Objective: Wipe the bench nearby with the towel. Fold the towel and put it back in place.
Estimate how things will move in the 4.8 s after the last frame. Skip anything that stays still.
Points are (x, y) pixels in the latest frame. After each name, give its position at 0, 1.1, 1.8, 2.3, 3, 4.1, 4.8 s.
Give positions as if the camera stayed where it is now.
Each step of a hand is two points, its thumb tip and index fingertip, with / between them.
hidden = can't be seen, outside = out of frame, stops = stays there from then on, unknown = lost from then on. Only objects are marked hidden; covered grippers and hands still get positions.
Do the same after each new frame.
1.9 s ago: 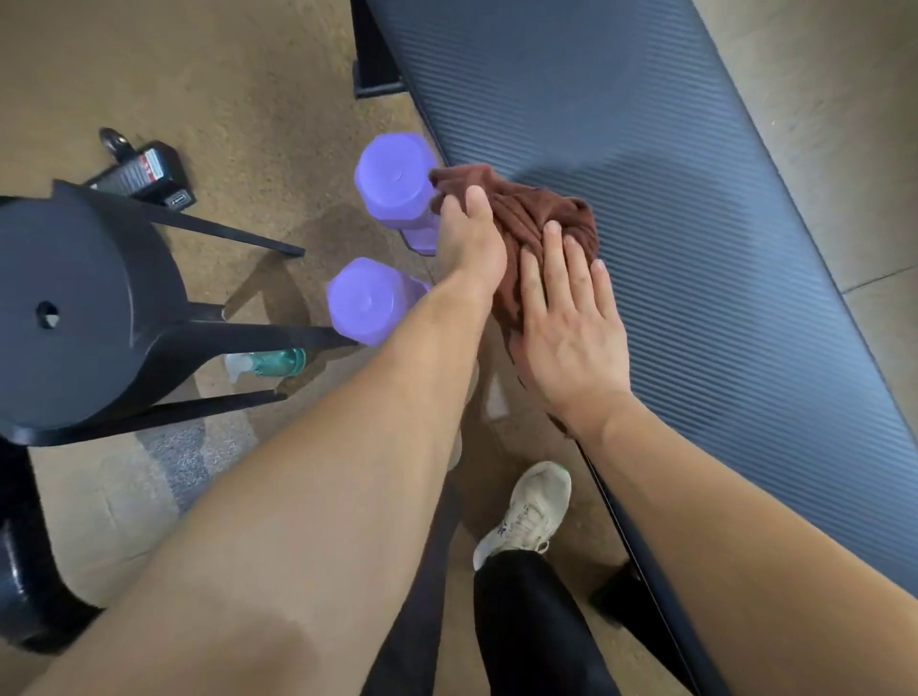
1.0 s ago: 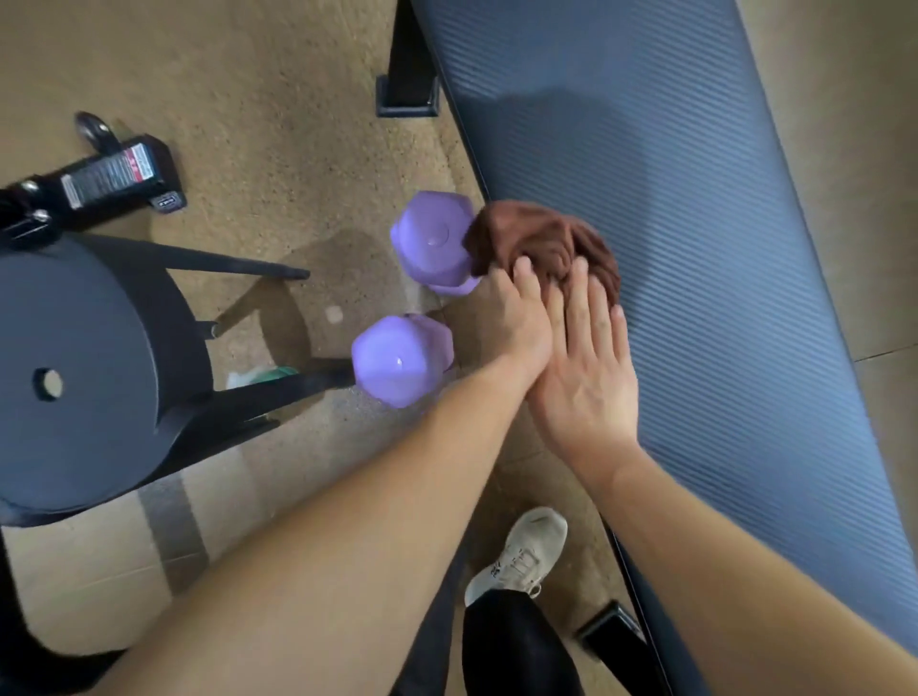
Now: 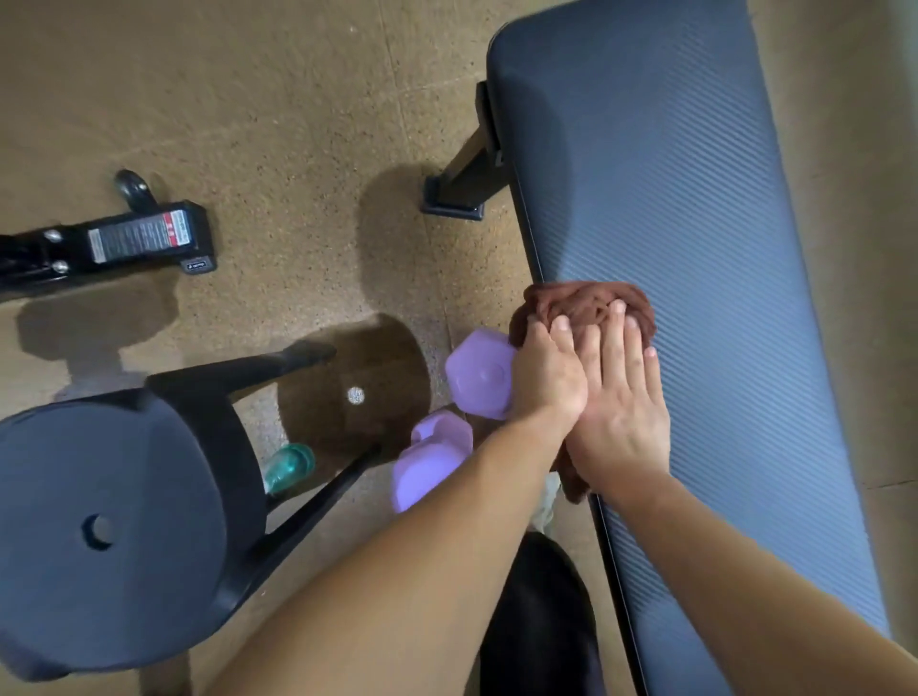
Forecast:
brown towel: (584, 327) (514, 54) (644, 54) (576, 101) (651, 291) hidden hidden
left hand: (556, 319)/(553, 330) (478, 27)/(467, 50) outside (595, 159)/(569, 135) (604, 246)/(612, 215) unknown
right hand: (576, 383)/(598, 327) (504, 97)/(518, 24) outside (604, 193)/(617, 153) (704, 253)/(697, 232) unknown

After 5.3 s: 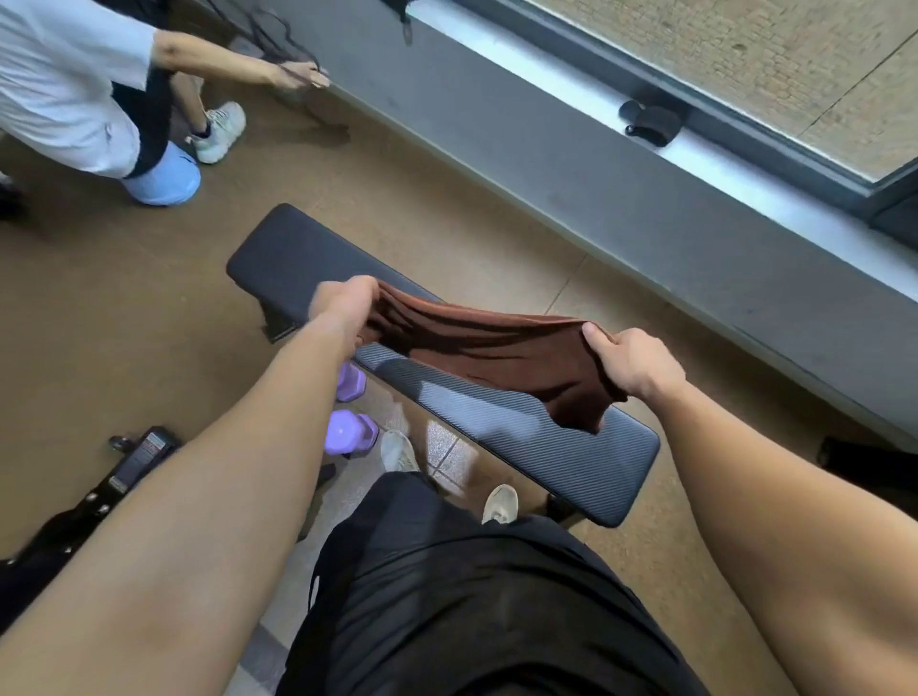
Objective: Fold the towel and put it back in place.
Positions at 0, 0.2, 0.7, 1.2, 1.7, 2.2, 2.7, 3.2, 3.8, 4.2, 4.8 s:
brown towel: (495, 356) (534, 382) (487, 382) (495, 380) (483, 360) (491, 401) (497, 376) (532, 355) (542, 356) (527, 388) (396, 270)
left hand: (375, 294)/(379, 301) (488, 344)/(483, 305) (483, 343)/(476, 349) (465, 327)/(455, 313) (485, 350)/(475, 332) (487, 359)/(487, 334) (507, 352)/(500, 347) (439, 377)/(453, 352) (436, 347)/(448, 341) (438, 391)/(444, 379) (300, 269)/(307, 255)
right hand: (585, 323)/(605, 371) (528, 341)/(538, 370) (522, 375)/(544, 394) (501, 337)/(504, 343) (491, 354)/(492, 341) (485, 338)/(498, 335) (515, 343)/(505, 324) (573, 313)/(533, 291) (646, 338)/(597, 317) (618, 361)/(605, 360) (474, 215)/(464, 218)

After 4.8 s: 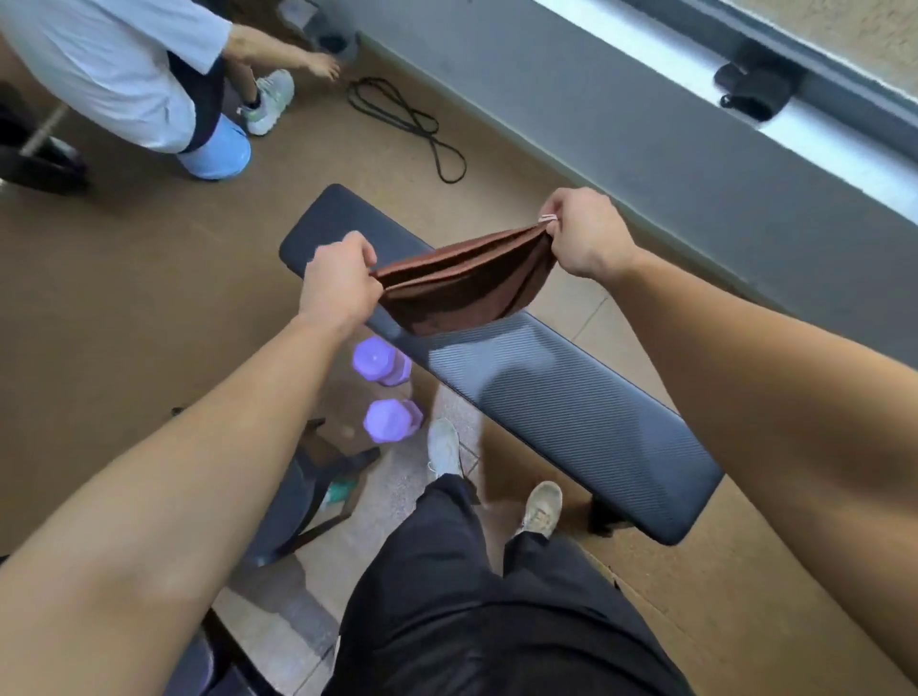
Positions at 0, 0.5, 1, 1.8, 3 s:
brown towel: (466, 283) (446, 307) (449, 313) (443, 328) (269, 510)
left hand: (364, 280)/(371, 265) (390, 361)/(399, 359) (395, 304)/(378, 306) (436, 330)/(415, 329) (251, 521)/(240, 526)
right hand: (558, 222)/(546, 225) (521, 335)/(510, 328) (489, 279)/(490, 267) (474, 329)/(479, 319) (274, 498)/(262, 489)

